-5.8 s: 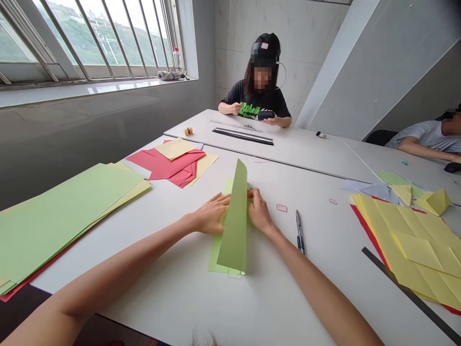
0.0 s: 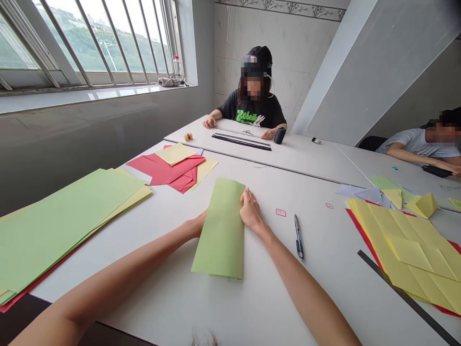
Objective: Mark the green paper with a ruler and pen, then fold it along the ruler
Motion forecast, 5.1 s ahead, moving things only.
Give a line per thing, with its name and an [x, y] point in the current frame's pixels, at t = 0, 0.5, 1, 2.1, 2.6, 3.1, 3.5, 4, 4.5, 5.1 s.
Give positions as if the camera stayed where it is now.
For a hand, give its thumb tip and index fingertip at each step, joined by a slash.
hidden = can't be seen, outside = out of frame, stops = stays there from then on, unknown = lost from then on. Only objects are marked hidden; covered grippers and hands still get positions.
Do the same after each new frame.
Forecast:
light green creased paper sheet: [226, 229] [226, 231] [224, 222] [249, 233] [252, 233] [244, 230] [243, 228] stops
clear plastic ruler: hidden hidden hidden [236, 230] [247, 233] [246, 231] [244, 229] stops
right hand: [246, 208]/[244, 202] [248, 202]/[246, 197] [213, 279]/[224, 232] [276, 237]/[275, 228] [273, 237]/[270, 232] [271, 230]/[274, 217] [269, 226]/[274, 214] [267, 224]/[272, 225] stops

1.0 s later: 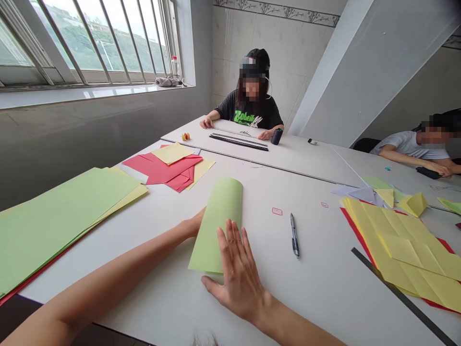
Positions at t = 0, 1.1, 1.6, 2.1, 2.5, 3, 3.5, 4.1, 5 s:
light green creased paper sheet: [222, 221] [247, 232] [249, 232] [241, 229] [240, 227] stops
clear plastic ruler: hidden [234, 229] [245, 231] [243, 230] [241, 228] [241, 228] [240, 226] [240, 226] hidden
left hand: [231, 223]/[227, 223] [235, 238]/[240, 206] [249, 243]/[247, 209] [247, 241]/[249, 209] [244, 239]/[248, 209] stops
right hand: [210, 277]/[222, 230] [273, 236]/[272, 227] [271, 236]/[267, 231] [269, 229]/[271, 216] [267, 225]/[271, 213] [265, 222]/[269, 224] stops

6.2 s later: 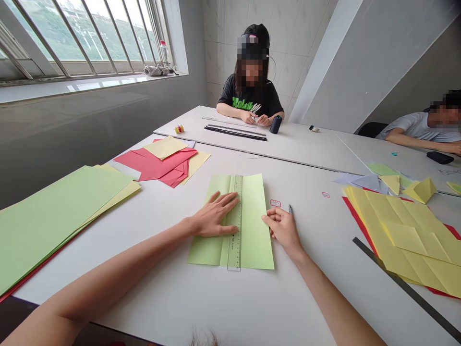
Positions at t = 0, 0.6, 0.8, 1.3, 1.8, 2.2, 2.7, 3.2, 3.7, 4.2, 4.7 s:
right hand: [262, 215]/[266, 218] [262, 215]/[266, 218] [262, 216]/[266, 218] [262, 216]/[266, 218] [262, 216]/[266, 218] [262, 216]/[266, 218] [261, 216]/[266, 218] [261, 215]/[266, 218] [261, 215]/[266, 218] [262, 213]/[265, 219] [250, 217]/[254, 224]

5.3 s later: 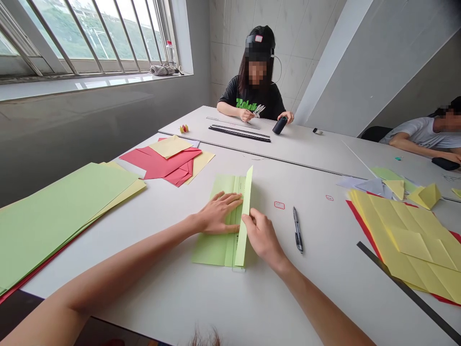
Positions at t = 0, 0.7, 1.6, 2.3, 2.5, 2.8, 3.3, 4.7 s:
left hand: [241, 229]/[246, 205] [237, 226]/[243, 216] [241, 230]/[246, 204] [243, 231]/[246, 203] [242, 231]/[246, 203] [236, 227]/[244, 214] stops
right hand: [247, 213]/[254, 224] [249, 219]/[245, 214] [251, 192]/[250, 192] [252, 198]/[249, 196] unknown

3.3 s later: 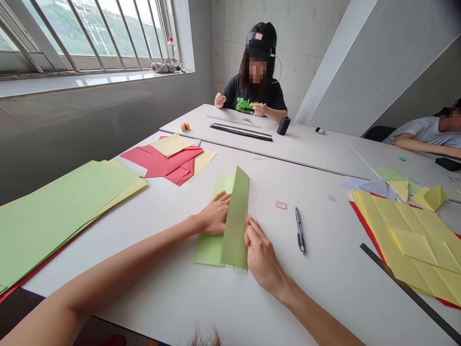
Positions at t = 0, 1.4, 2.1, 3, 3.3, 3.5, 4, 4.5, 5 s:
clear plastic ruler: hidden hidden [242, 220] [241, 220] [241, 220] [241, 220] [237, 270] stops
left hand: [239, 227]/[243, 214] [238, 234]/[246, 211] [239, 235]/[247, 204] [239, 235]/[246, 207] [237, 231]/[245, 218] [240, 237]/[247, 204] [235, 233]/[245, 212] [236, 233]/[243, 215] [236, 235]/[246, 211]
right hand: [254, 247]/[246, 250] [262, 286]/[246, 287] [265, 271]/[253, 268] [254, 233]/[247, 228] [253, 233]/[245, 235] [258, 222]/[253, 220] [254, 215]/[251, 214] [250, 196]/[247, 192] [249, 193]/[248, 188]

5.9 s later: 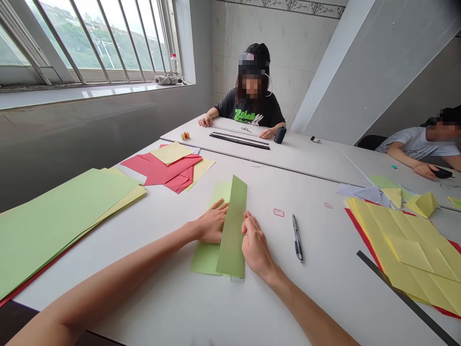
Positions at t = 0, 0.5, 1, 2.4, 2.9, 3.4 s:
light green creased paper sheet: [230, 228] [232, 227] [233, 227] [245, 224] [242, 225] hidden
clear plastic ruler: [237, 280] [237, 279] [239, 227] [208, 230] [200, 232] [203, 238]
left hand: [235, 238]/[243, 227] [235, 242]/[244, 217] [238, 243]/[246, 212] [207, 247]/[221, 211] [203, 237]/[205, 228] [198, 238]/[204, 227]
right hand: [250, 235]/[246, 235] [254, 277]/[247, 280] [261, 304]/[250, 305] [283, 231]/[280, 231] [268, 240]/[268, 238] unknown

